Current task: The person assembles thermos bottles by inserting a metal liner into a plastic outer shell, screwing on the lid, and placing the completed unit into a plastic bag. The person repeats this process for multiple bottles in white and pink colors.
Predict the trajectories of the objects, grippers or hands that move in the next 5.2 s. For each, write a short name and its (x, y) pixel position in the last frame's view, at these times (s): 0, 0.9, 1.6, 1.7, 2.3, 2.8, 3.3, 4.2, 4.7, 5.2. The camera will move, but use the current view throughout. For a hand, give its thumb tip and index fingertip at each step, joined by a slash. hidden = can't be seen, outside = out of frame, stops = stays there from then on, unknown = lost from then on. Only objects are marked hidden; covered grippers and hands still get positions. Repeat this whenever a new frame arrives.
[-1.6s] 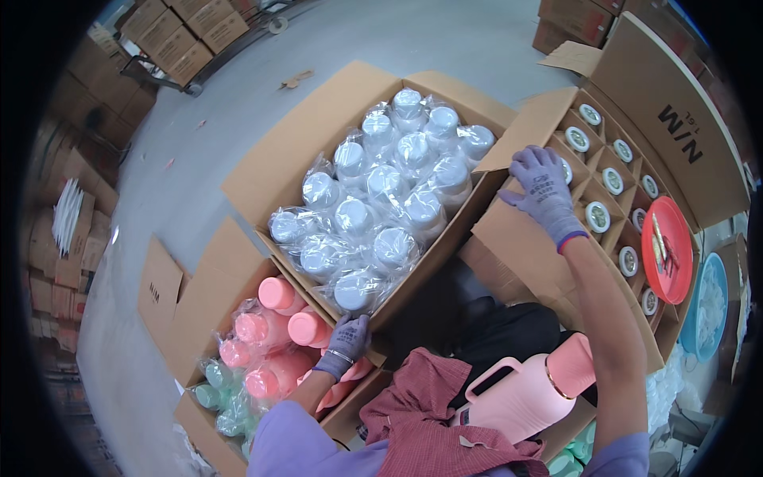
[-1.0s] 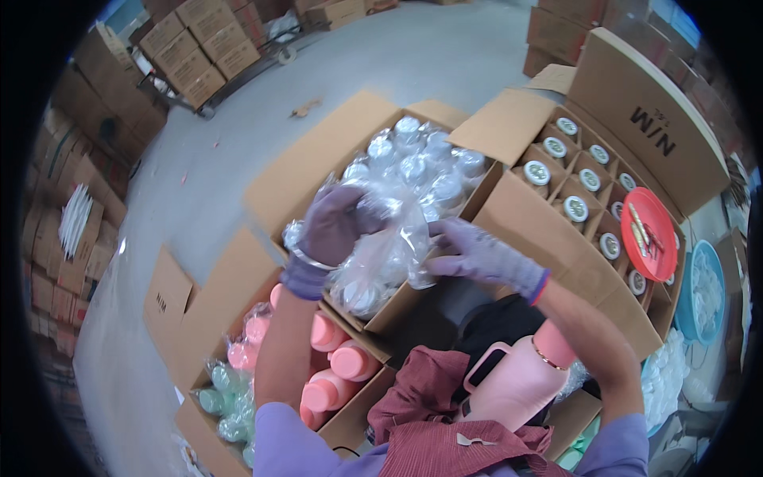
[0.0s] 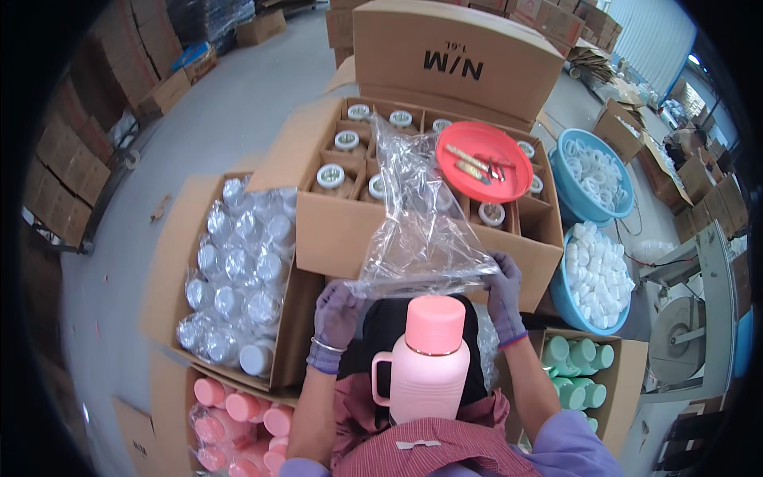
pink thermos: (427, 370) (430, 371) (235, 447) (227, 471) outside hidden hidden hidden hidden hidden
clear plastic bag: (415, 221) (435, 312) (232, 458) (222, 473) outside hidden hidden hidden hidden hidden
white thermos shell: (267, 361) (267, 361) (267, 361) (267, 361) (269, 361) (230, 332) (471, 275) (438, 367) (432, 373) (430, 367)
grey cup lid: (254, 359) (254, 359) (254, 359) (254, 359) (260, 356) (269, 380) (358, 360) (514, 164) stops
grey base cap with black center: hidden hidden hidden hidden hidden hidden (524, 209) (443, 324) (437, 324) (435, 320)
left hand: (340, 292)/(347, 291) (365, 423)/(369, 418) (225, 439)/(205, 423) (203, 461)/(190, 450) (273, 368)/(247, 340) (279, 415)/(306, 398) (364, 373)/(338, 335) (409, 316)/(416, 303) (408, 300)/(427, 292) (378, 305)/(399, 290)
right hand: (484, 264)/(483, 256) (464, 414)/(461, 406) (364, 474)/(350, 472) outside/(354, 476) (372, 393)/(362, 388) (347, 261)/(340, 255) (531, 240)/(507, 225) (469, 347)/(467, 321) (445, 346)/(441, 305) (483, 327)/(479, 285)

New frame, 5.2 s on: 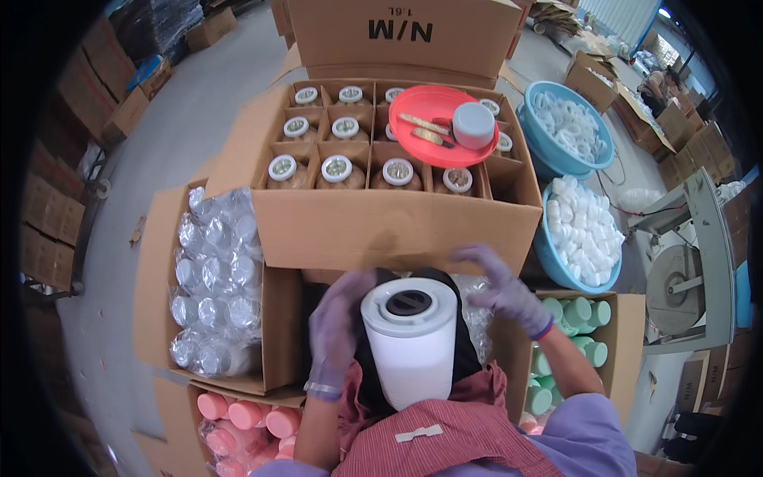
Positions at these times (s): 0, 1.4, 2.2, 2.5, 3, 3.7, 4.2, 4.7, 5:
white thermos shell: (411, 355) (414, 352) (414, 352) (414, 352) (414, 352) (414, 363) (445, 369) (452, 371) (465, 337)
grey base cap with black center: (409, 305) (315, 241) (303, 203) (327, 275) (336, 268) (407, 315) (485, 336) (502, 348) (525, 319)
silver thermos liner: (340, 174) (340, 174) (372, 180) (412, 274) (409, 323) hidden hidden hidden hidden
left hand: (345, 299)/(366, 278) (297, 245)/(301, 237) (350, 222)/(360, 192) (388, 301)/(375, 259) (323, 291)/(331, 273) (401, 348)/(400, 314) (435, 347)/(439, 315) (415, 359)/(422, 346) (415, 334)/(431, 317)
right hand: (464, 305)/(454, 260) (349, 240)/(337, 207) (381, 280)/(363, 230) (429, 266)/(435, 205) (403, 304)/(409, 293) (419, 304)/(400, 292) (489, 373)/(485, 335) (491, 331)/(471, 303) (522, 290)/(509, 268)

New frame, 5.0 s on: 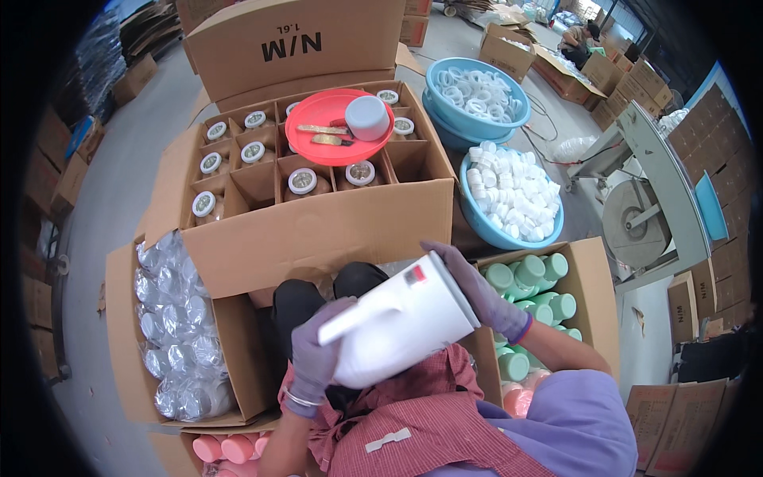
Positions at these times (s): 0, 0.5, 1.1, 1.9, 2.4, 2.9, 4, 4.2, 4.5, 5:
white thermos shell: (399, 322) (398, 319) (383, 325) (375, 390) (390, 406) (317, 381) (281, 306) (263, 294) (260, 280) (292, 319)
grey cup lid: (367, 117) (367, 117) (367, 117) (367, 117) (367, 117) (367, 117) (367, 117) (367, 117) (362, 107) (315, 206)
grey base cap with black center: (454, 290) (453, 288) (410, 269) (377, 361) (388, 398) (271, 356) (212, 330) (206, 330) (209, 324) (275, 396)
white stopper: hidden hidden hidden hidden hidden hidden (344, 259) (321, 232) (313, 218) hidden
left hand: (348, 330)/(359, 310) (356, 328)/(369, 311) (333, 339)/(334, 326) (331, 367)/(352, 347) (363, 367)/(379, 343) (287, 397)/(288, 398) (288, 350)/(290, 366) (265, 341)/(273, 345) (263, 336)/(268, 331) (286, 331)/(286, 316)
right hand: (440, 262)/(427, 245) (434, 255)/(414, 257) (405, 243)/(390, 233) (399, 351)/(380, 347) (385, 391)/(386, 364) (452, 218)/(458, 201) (334, 271)/(334, 237) (312, 219)/(309, 182) (356, 134)/(363, 85) (324, 194)/(304, 209)

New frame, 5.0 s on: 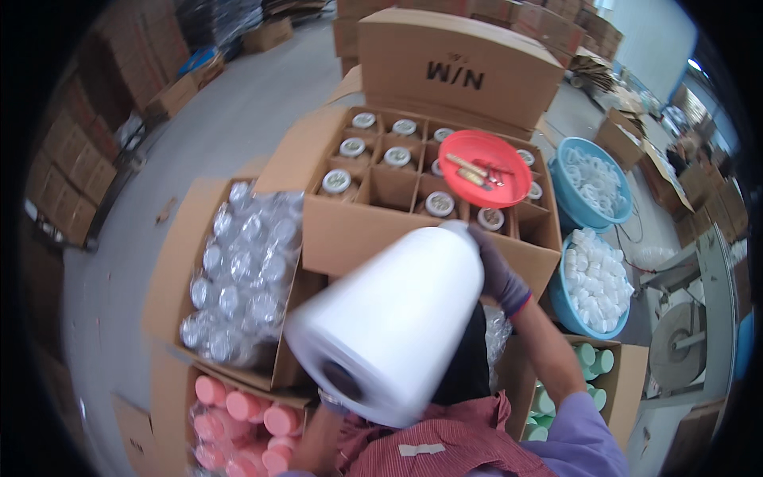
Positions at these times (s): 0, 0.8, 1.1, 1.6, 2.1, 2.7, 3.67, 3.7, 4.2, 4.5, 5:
white thermos shell: (393, 320) (425, 382) (425, 380) (432, 380) (432, 380) (432, 380) (429, 383) (423, 386) (234, 450) (247, 445) (258, 436)
grey cup lid: (458, 234) (444, 322) (438, 323) (441, 320) (441, 320) (441, 320) (436, 322) (422, 324) outside (225, 465) (243, 438)
clear plastic bag: (222, 343) (222, 343) (230, 345) (249, 227) (414, 212) (409, 208) (437, 338) (425, 344) (225, 458) (238, 450) (249, 437)
left hand: (383, 328)/(390, 315) (332, 354)/(323, 334) (230, 358)/(214, 351) (196, 176)/(214, 167) (415, 295)/(385, 238) (394, 264)/(387, 245) (390, 373)/(391, 351) (379, 379)/(380, 360) outside/(263, 472) (255, 469)/(254, 469) (292, 447)/(257, 446)
right hand: (469, 228)/(441, 231) (446, 304)/(436, 294) (426, 317)/(422, 302) (319, 280)/(319, 243) (505, 187)/(453, 189) (462, 262)/(460, 264) (460, 442)/(461, 440) (458, 442)/(462, 440) (298, 432)/(298, 427) (342, 417)/(335, 410) (339, 413)/(332, 406)

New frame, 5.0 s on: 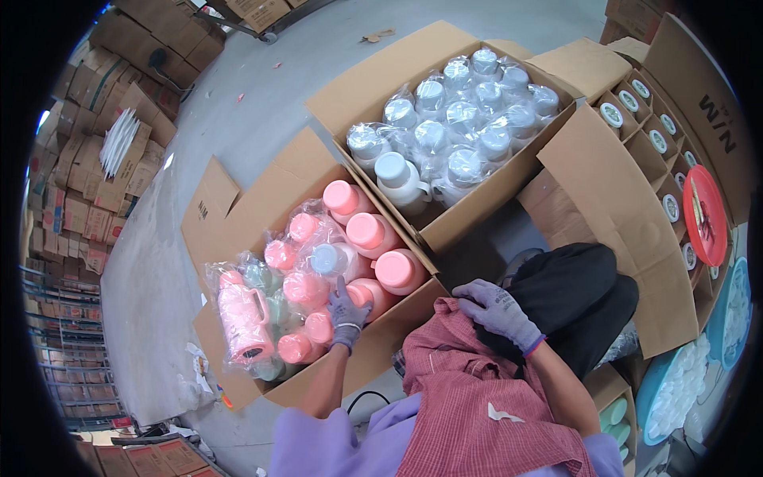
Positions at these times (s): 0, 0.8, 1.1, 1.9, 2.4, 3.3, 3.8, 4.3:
pink thermos shell: (374, 298) (369, 297) (389, 262) (611, 335) (605, 331) (602, 316) stops
pink cup lid: (356, 298) (710, 205) (715, 240) stops
pink base cap with black center: hidden hidden hidden (624, 303) (621, 298) (588, 172) (558, 145) (594, 119)
silver thermos liner: (609, 118) (609, 118) (609, 118) (609, 118) (609, 118) (609, 118) (597, 120) (665, 157)
left hand: (366, 299)/(333, 277) (360, 301)/(355, 281) (316, 221)/(307, 192) (604, 245)/(611, 257) (601, 250)/(609, 246) (584, 166)/(588, 169) (543, 139)/(538, 127) (610, 142)/(630, 146)
right hand: (463, 304)/(459, 292) (693, 213)/(703, 209) (640, 214)/(650, 193) (618, 328)/(638, 293) (622, 329)/(640, 293) (600, 197)/(609, 177) (591, 132)/(600, 103) (641, 228)/(676, 183)

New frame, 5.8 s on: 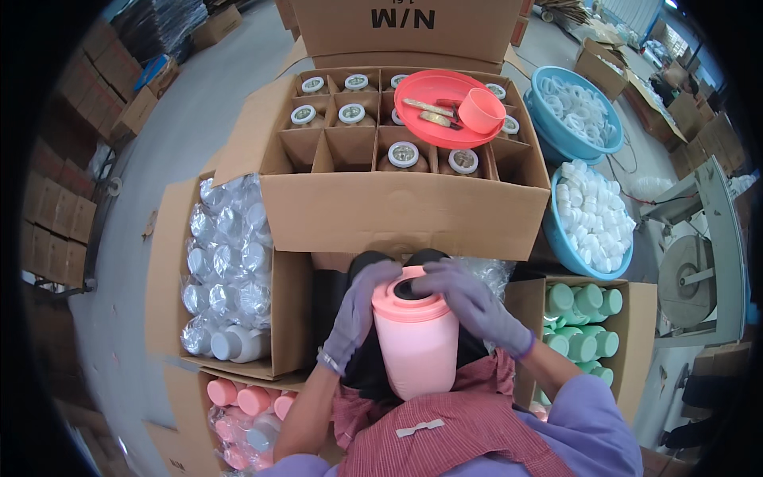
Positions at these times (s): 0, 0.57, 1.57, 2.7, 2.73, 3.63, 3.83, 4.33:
pink thermos shell: (417, 346) (485, 360) (476, 313) (369, 312) (367, 310) (351, 260) (353, 247) (360, 278)
pink cup lid: (482, 111) (482, 111) (482, 111) (482, 111) (482, 111) (482, 111) (488, 110) (463, 266)
pink base cap with black center: (414, 292) (532, 328) (532, 287) (297, 271) (298, 273) (281, 282) (283, 271) (278, 283)
white stopper: hidden hidden hidden (593, 239) (596, 239) (424, 227) (432, 212) hidden
left hand: (382, 287)/(394, 274) (436, 378)/(433, 350) (433, 321)/(445, 304) (319, 328)/(321, 344) (324, 329)/(326, 347) (338, 312)/(338, 319) (338, 303)/(335, 313) (354, 325)/(360, 326)
right hand: (436, 292)/(418, 281) (521, 306)/(513, 292) (512, 260)/(495, 251) (583, 247)/(589, 233) (586, 247)/(592, 232) (455, 162)/(463, 136) (486, 124)/(491, 113) (466, 261)/(458, 231)

